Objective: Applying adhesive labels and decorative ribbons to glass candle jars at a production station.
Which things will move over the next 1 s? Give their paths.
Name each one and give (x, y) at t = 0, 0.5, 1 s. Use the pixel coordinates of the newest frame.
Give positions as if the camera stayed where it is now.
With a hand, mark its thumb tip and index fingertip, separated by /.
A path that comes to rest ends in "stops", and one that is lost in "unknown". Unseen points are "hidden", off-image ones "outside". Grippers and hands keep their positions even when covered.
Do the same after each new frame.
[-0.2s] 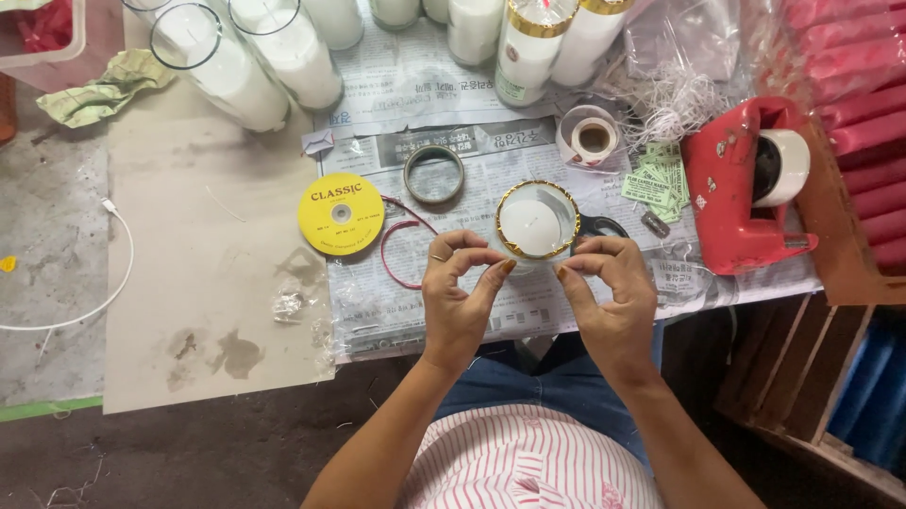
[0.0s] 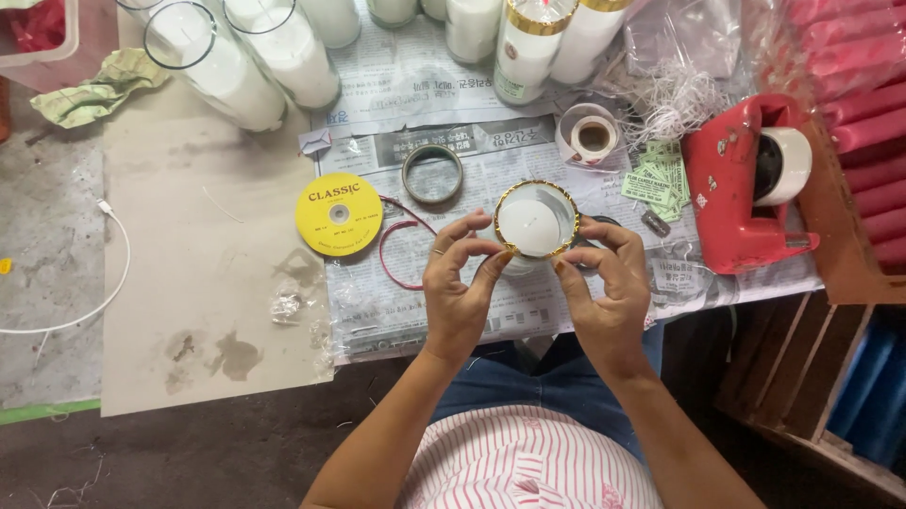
left hand: (508, 250)/(503, 249) (503, 235)/(492, 233) (539, 248)/(526, 255)
right hand: (560, 259)/(564, 260) (574, 245)/(588, 235) (543, 253)/(545, 255)

